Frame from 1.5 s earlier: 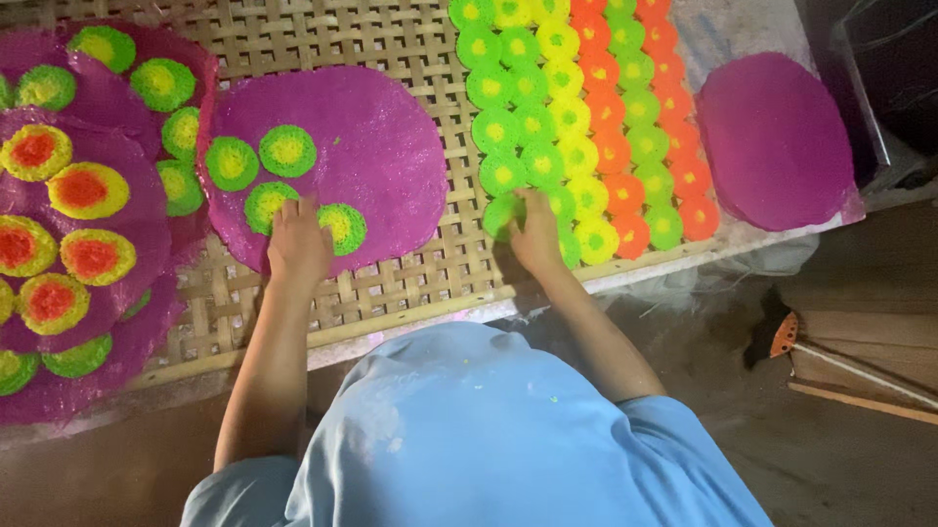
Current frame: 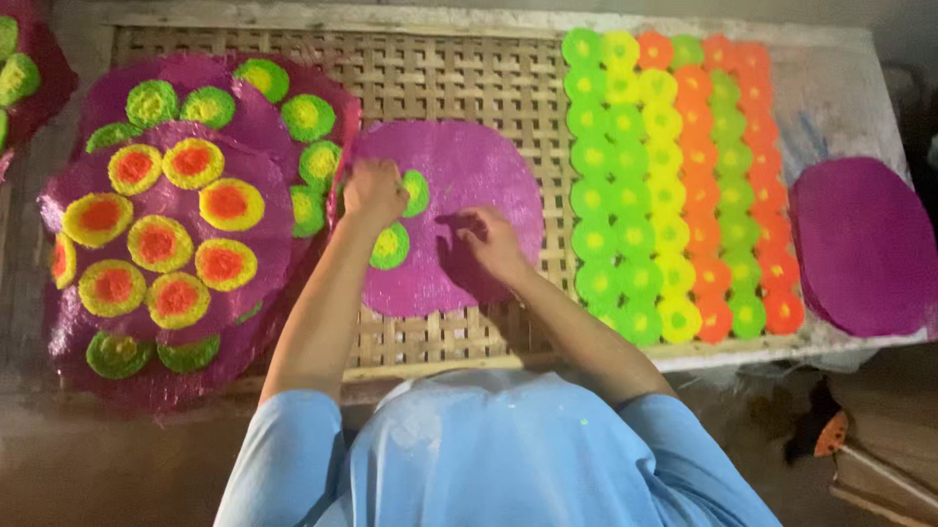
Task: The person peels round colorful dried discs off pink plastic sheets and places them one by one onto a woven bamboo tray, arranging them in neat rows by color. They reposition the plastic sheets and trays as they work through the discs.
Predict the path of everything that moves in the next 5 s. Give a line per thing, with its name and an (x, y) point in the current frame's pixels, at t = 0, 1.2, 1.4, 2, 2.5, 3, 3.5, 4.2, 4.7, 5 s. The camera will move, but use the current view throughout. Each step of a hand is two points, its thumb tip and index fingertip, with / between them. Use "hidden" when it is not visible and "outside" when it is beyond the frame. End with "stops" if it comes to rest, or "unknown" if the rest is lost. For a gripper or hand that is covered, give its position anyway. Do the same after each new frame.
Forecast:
pink plastic sheet: (444, 217) (444, 217) (461, 227) (457, 238) (457, 238) (457, 238) (457, 238) (664, 172) (884, 203) (868, 229)
green disc with yellow center: (412, 192) (362, 207) (438, 202) (545, 92) (552, 78) stops
green disc with yellow center: (387, 244) (387, 244) (391, 244) (399, 243) (418, 243) (548, 144) (550, 120) stops
left hand: (404, 192)/(393, 176) (355, 220)/(361, 197) (437, 223)/(428, 206) (393, 258)/(376, 229) (423, 265)/(408, 250) (410, 280)/(405, 252) (410, 279)/(403, 250) (385, 337)/(380, 316) (384, 317)/(361, 303) (391, 298)/(369, 282)
right hand: (461, 229)/(456, 215) (487, 127)/(478, 115) (446, 198)/(427, 212) (554, 95)/(556, 78) (463, 200)/(459, 218) (551, 150)/(549, 134) (560, 140)/(569, 100) (719, 181)/(734, 172) (897, 238)/outside (828, 188)/(872, 178)

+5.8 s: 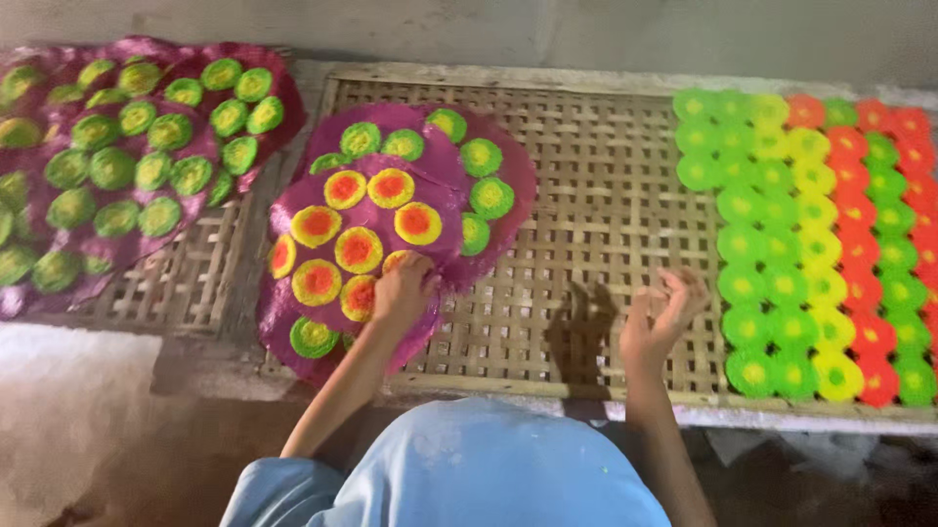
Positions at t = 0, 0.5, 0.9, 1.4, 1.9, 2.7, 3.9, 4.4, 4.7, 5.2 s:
pink plastic sheet: (363, 243) (481, 288) (550, 322) (550, 322) (550, 322) (550, 322) (550, 322) (585, 336) (566, 310) (554, 301)
yellow disc with orange center: (418, 222) (554, 268) (607, 280) (666, 264) (695, 219) stops
yellow disc with orange center: (390, 187) (510, 245) (561, 256) (557, 268) (562, 265) (682, 258) (699, 259) stops
yellow disc with orange center: (397, 265) (397, 265) (397, 265) (397, 265) (397, 265) (624, 349) (695, 288) (697, 297) stops
yellow disc with orange center: (344, 189) (465, 243) (527, 267) (527, 267) (527, 267) (527, 267) (525, 271) (610, 306) (685, 329) (694, 336)
yellow disc with orange center: (358, 249) (510, 296) (586, 335) (586, 335) (586, 335) (586, 335) (586, 335) (586, 335) (586, 335) (567, 314)
yellow disc with orange center: (361, 297) (533, 352) (600, 383) stops
yellow disc with orange center: (315, 225) (468, 285) (512, 297) (577, 316) stops
yellow disc with orange center: (317, 281) (490, 333) (569, 369) stops
yellow disc with orange center: (281, 256) (449, 325) (561, 355) stops
left hand: (437, 278)/(430, 271) (562, 314)/(561, 306) (551, 281)/(546, 261) (547, 267)/(537, 252) (561, 260)/(551, 246) (593, 349)/(600, 318) (512, 277)/(500, 249) (574, 309)/(562, 264) (509, 264)/(498, 252) (551, 311)/(551, 279)
right hand: (644, 289)/(661, 274) (672, 305)/(680, 290) (591, 299)/(601, 279) (682, 254)/(672, 249) (695, 213)/(711, 197) (685, 256)/(697, 238) (694, 286)/(716, 266) (594, 312)/(593, 300) (685, 339)/(681, 320) (705, 340)/(722, 329)

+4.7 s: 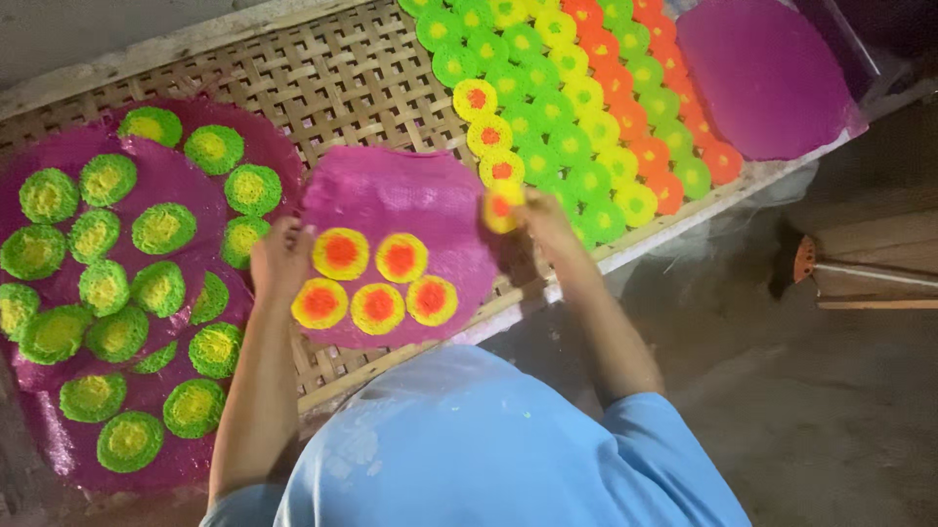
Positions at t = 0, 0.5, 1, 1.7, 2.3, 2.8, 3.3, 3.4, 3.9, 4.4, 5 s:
pink plastic sheet: (393, 243) (374, 240) (374, 240) (374, 240) (374, 240) (374, 240) (361, 178) (354, 177) (305, 160) stops
yellow disc with orange center: (402, 258) (387, 248) (485, 271) (527, 247) stops
yellow disc with orange center: (431, 300) (431, 300) (426, 299) (428, 303) (453, 99) (374, 6) outside stops
yellow disc with orange center: (340, 253) (340, 253) (340, 253) (340, 253) (340, 253) (340, 253) (273, 123) (302, 132) (382, 31) (389, 38) (389, 38)
yellow disc with orange center: (377, 307) (377, 307) (377, 307) (377, 307) (377, 307) (377, 307) (377, 307) (377, 307) (285, 191) (329, 202) (409, 72)
yellow disc with orange center: (319, 303) (319, 303) (319, 303) (319, 303) (319, 303) (319, 303) (289, 190) (283, 201) (247, 232) (247, 232) (259, 230)
left hand: (316, 226)/(300, 219) (389, 249)/(373, 219) (436, 303)/(424, 272) (428, 307)/(418, 289) (305, 283)/(272, 254) (295, 270)/(285, 265) (280, 176)/(283, 169) (264, 183)/(256, 179) (306, 229)/(290, 204) (361, 241)/(336, 234) (233, 226)/(216, 223)
right hand: (510, 214)/(502, 199) (526, 207)/(534, 191) (493, 273)/(489, 262) (491, 283)/(486, 270) (457, 109)/(455, 90) outside (316, 172)/(313, 160) (340, 157)/(331, 141) (411, 38)/(397, 19) (357, 214)/(347, 220) (428, 78)/(419, 52)

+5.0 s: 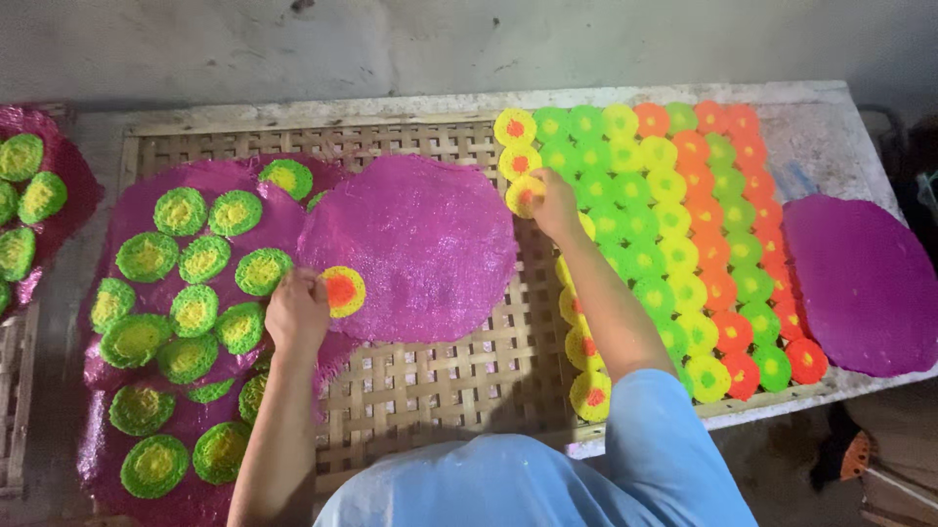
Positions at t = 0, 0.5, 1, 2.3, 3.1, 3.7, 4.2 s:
pink plastic sheet: (407, 249) (407, 249) (407, 249) (829, 244) (873, 297) (867, 299) (851, 290)
yellow disc with orange center: (340, 290) (367, 292) (527, 238) stops
left hand: (320, 281)/(306, 273) (370, 305)/(356, 284) (428, 355)/(422, 314) (335, 354)/(336, 331) (335, 354)/(338, 335) (349, 346)/(353, 330) (329, 300)/(318, 279)
right hand: (534, 195)/(533, 172) (404, 296)/(392, 301) (533, 236)/(535, 217) (919, 295)/(930, 284) (776, 289)/(789, 290) (800, 296)/(804, 303) (780, 228)/(830, 227)

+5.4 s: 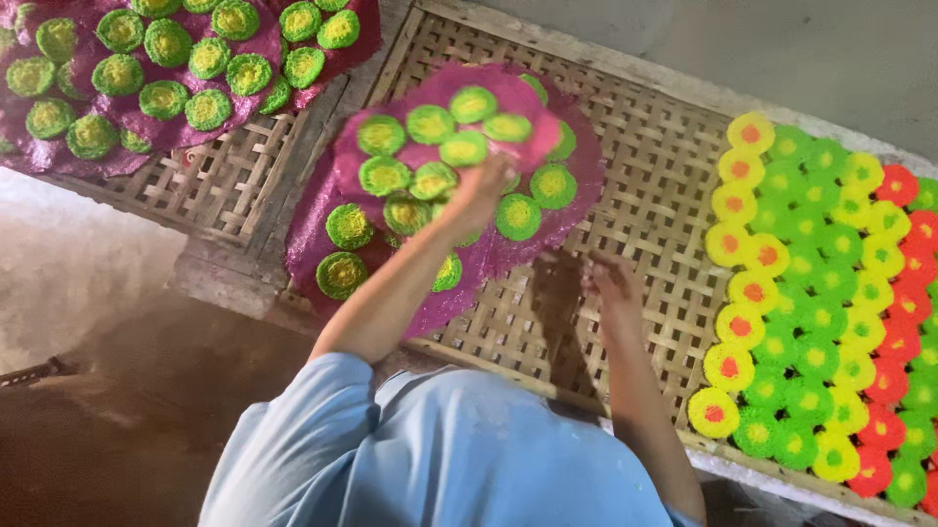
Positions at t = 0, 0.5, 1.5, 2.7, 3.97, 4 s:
pink plastic sheet: (444, 158) (498, 234) (491, 241) stops
green disc with yellow center: (507, 127) (568, 237) (705, 300) stops
green disc with yellow center: (472, 104) (548, 194) (556, 205) (688, 349) stops
green disc with yellow center: hidden (540, 296) (527, 305) (624, 376) (673, 396) (673, 396)
green disc with yellow center: (463, 148) (523, 239) (517, 259) (512, 249) (658, 438) (660, 438)
green disc with yellow center: (384, 176) (437, 239) (420, 245) (420, 245) (403, 244) (404, 243)
green disc with yellow center: (429, 124) (500, 196) (480, 205) stops
green disc with yellow center: (381, 136) (452, 191) (433, 204) stops
left hand: (510, 169)/(521, 164) (525, 273)/(539, 254) (556, 219)/(557, 190) (534, 277)/(527, 234) (455, 265)/(461, 236) (454, 264)/(458, 235)
right hand: (596, 269)/(592, 258) (553, 257)/(567, 244) (708, 299)/(734, 293) (629, 385)/(629, 370) (661, 449)/(690, 435) (663, 451)/(693, 436)

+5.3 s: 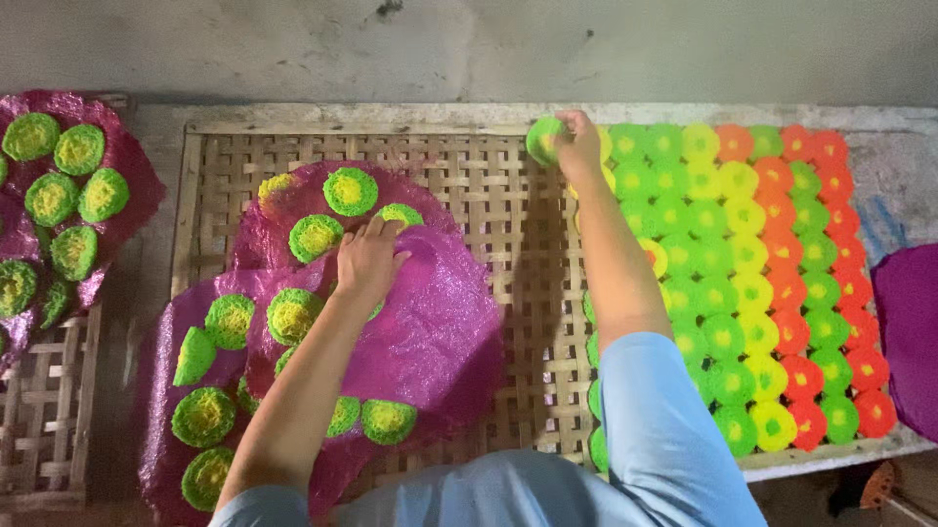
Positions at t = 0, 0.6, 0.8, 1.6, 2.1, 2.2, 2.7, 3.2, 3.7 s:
pink plastic sheet: (384, 337) (360, 278) stops
green disc with yellow center: hidden (328, 251) (332, 244) (494, 194) (543, 164) stops
green disc with yellow center: (295, 315) hidden hidden (299, 279) (287, 282) (280, 279) (234, 258) (492, 243) (554, 202)
left hand: (407, 255)/(398, 225) (312, 243)/(290, 231) (317, 251)/(293, 230) (308, 286)/(298, 249) (288, 295)/(267, 262) (289, 289)/(264, 259) (220, 253)/(219, 252) (389, 337)/(381, 297) (394, 362)/(394, 343)
right hand: (552, 126)/(555, 104) (500, 183)/(508, 156) (420, 248)/(415, 232) (504, 195)/(515, 178) (553, 168)/(563, 134) (531, 175)/(541, 139) (414, 249)/(411, 230) (501, 234)/(506, 222) (561, 199)/(570, 172)

